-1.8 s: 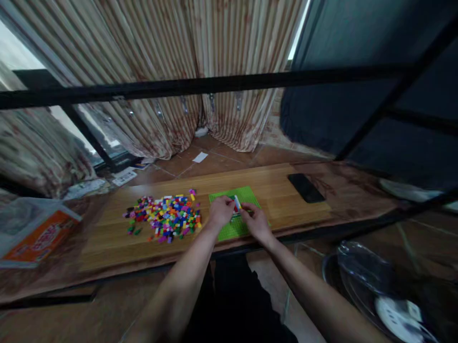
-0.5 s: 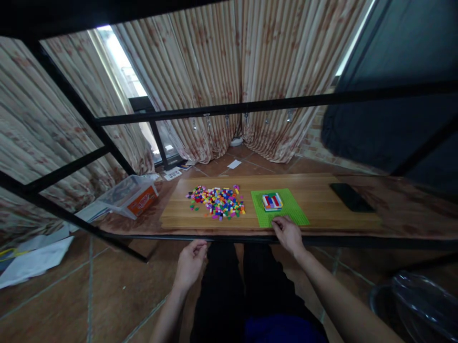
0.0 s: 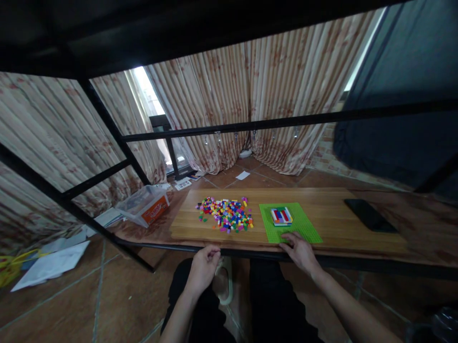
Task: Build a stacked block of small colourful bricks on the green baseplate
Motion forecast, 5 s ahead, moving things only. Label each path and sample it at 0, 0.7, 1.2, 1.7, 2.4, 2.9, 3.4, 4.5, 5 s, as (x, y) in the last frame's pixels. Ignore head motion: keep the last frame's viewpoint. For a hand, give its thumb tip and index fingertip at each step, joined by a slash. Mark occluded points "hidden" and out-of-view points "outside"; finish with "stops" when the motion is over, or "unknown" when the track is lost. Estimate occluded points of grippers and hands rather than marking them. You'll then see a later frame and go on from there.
long yellow brick: hidden hidden (245, 202) (245, 202) (250, 204) (263, 203) hidden (272, 217) (273, 218)
magenta brick: hidden hidden hidden hidden (246, 198) (258, 198) (263, 203) (274, 204) (274, 204)
left hand: (219, 254)/(222, 253) (238, 225)/(241, 229) (250, 211)/(254, 214) (232, 200)/(235, 201) (249, 199)/(250, 201) (263, 205)/(262, 205) (267, 212)/(270, 213) (271, 214)/(274, 209) (272, 216)/(275, 208)
right hand: (281, 243)/(280, 239) (281, 242)/(282, 239) (285, 245)/(281, 238) (249, 200)/(249, 204) (253, 206)/(253, 208) (265, 207)/(262, 206) (264, 204)/(261, 204) (275, 206)/(271, 209) (278, 206)/(270, 208)

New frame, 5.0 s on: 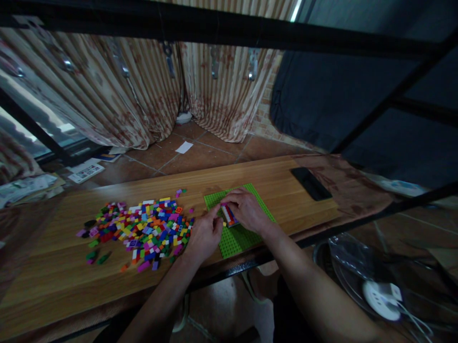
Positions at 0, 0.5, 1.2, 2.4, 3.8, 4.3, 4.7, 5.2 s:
long yellow brick: (224, 224) (224, 225) (225, 225) (223, 220) (220, 211) (229, 220) (236, 219) (238, 219)
left hand: (222, 219)/(225, 205) (224, 221)/(226, 205) (223, 221)/(224, 206) (219, 217)/(221, 205) (219, 214)/(222, 207) (226, 221)/(232, 219) (234, 223)/(236, 219) (237, 222)/(239, 218)
right hand: (229, 203)/(219, 208) (228, 203)/(221, 205) (225, 201)/(220, 201) (229, 194)/(227, 192) (253, 181)/(252, 182) (246, 184)/(245, 187) (242, 187)/(240, 188) (241, 188)/(239, 191)

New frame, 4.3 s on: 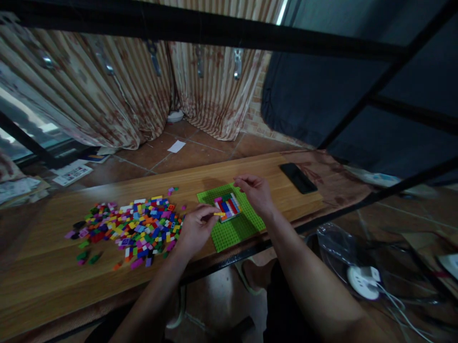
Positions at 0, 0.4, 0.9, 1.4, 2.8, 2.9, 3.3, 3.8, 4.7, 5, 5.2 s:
long yellow brick: (220, 214) (226, 214) (229, 214) (229, 214) (226, 215) (226, 215) (228, 216) (229, 215) (224, 216) stops
left hand: (217, 216)/(223, 214) (225, 217)/(227, 214) (228, 216)/(230, 213) (228, 216)/(230, 214) (225, 218)/(227, 217) (225, 218)/(226, 218) (225, 219)/(225, 217) (225, 218)/(227, 219) (216, 223)/(221, 213) (214, 219)/(218, 215) (215, 218)/(219, 216)
right hand: (236, 180)/(234, 183) (232, 183)/(230, 184) (231, 184)/(229, 187) (230, 186)/(229, 187) (227, 189)/(225, 192) (227, 189)/(225, 192) (227, 189)/(225, 192) (224, 208)/(226, 208) (228, 216)/(228, 217) stops

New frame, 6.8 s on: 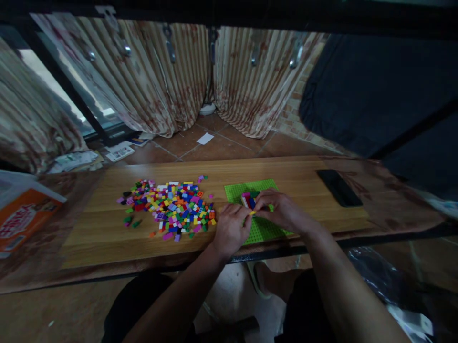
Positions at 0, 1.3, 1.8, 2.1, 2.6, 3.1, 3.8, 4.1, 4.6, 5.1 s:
small orange brick: hidden hidden hidden hidden (212, 213) (222, 200) (250, 193) stops
left hand: (250, 216)/(252, 218) (183, 185)/(186, 181) (178, 182)/(179, 178) (180, 183)/(181, 178) (189, 186)/(190, 182) (198, 189)/(200, 185) (234, 204)/(237, 191) (236, 206)/(241, 192) (241, 209)/(246, 195) (242, 210)/(247, 193)
right hand: (253, 213)/(255, 216) (214, 219)/(213, 224) (203, 227)/(199, 226) (219, 217)/(211, 220) (212, 216)/(211, 217) (221, 203)/(217, 203) (250, 193)/(245, 192) (248, 194)/(244, 193) (251, 192)/(248, 190) (251, 191)/(249, 187)

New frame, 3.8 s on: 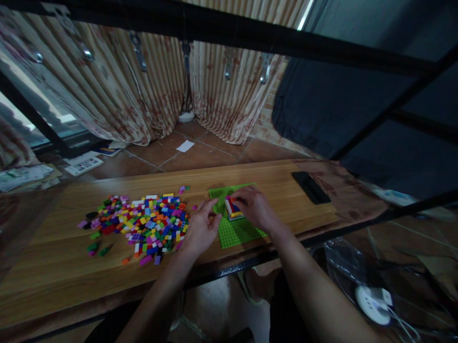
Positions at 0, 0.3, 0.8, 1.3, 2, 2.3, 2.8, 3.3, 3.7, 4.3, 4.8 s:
small red brick: hidden hidden hidden hidden hidden hidden hidden hidden hidden (180, 206) (231, 186)
left hand: (219, 215)/(221, 200) (221, 217)/(225, 201) (227, 219)/(230, 204) (227, 220)/(231, 202) (226, 219)/(230, 203) (214, 213)/(217, 201) (178, 204)/(181, 197) (154, 201)/(157, 193) (156, 202)/(161, 195) (160, 204)/(164, 199) (173, 207)/(175, 200)
right hand: (234, 201)/(229, 201) (232, 202)/(228, 202) (235, 200)/(232, 198) (235, 199)/(233, 195) (228, 196)/(231, 195) (227, 198)/(231, 197) (234, 189)/(232, 190) (201, 217)/(196, 221) (190, 212)/(184, 209) (180, 210)/(176, 209) (230, 188)/(225, 184)

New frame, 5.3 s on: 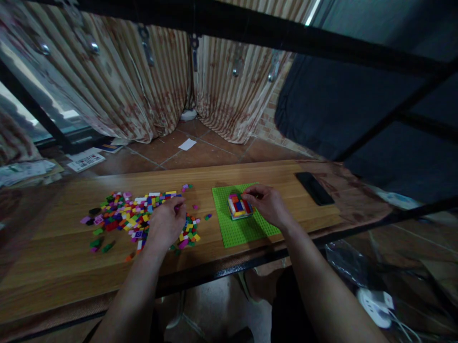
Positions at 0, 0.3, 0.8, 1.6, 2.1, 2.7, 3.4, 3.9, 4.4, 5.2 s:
left hand: (183, 206)/(186, 201) (183, 205)/(185, 200) (182, 205)/(184, 200) (182, 205)/(182, 200) (182, 205)/(182, 200) (182, 205)/(183, 200) (182, 205)/(183, 200) (182, 206)/(183, 201) (182, 206)/(183, 201) (171, 202)/(175, 198)
right hand: (243, 195)/(243, 197) (243, 196)/(242, 199) (244, 198)/(240, 195) (242, 201)/(238, 201) (247, 198)/(242, 196) (245, 201)/(241, 201) (243, 202)/(238, 200) (243, 195)/(241, 191) (238, 197)/(237, 195) (240, 190)/(235, 190)

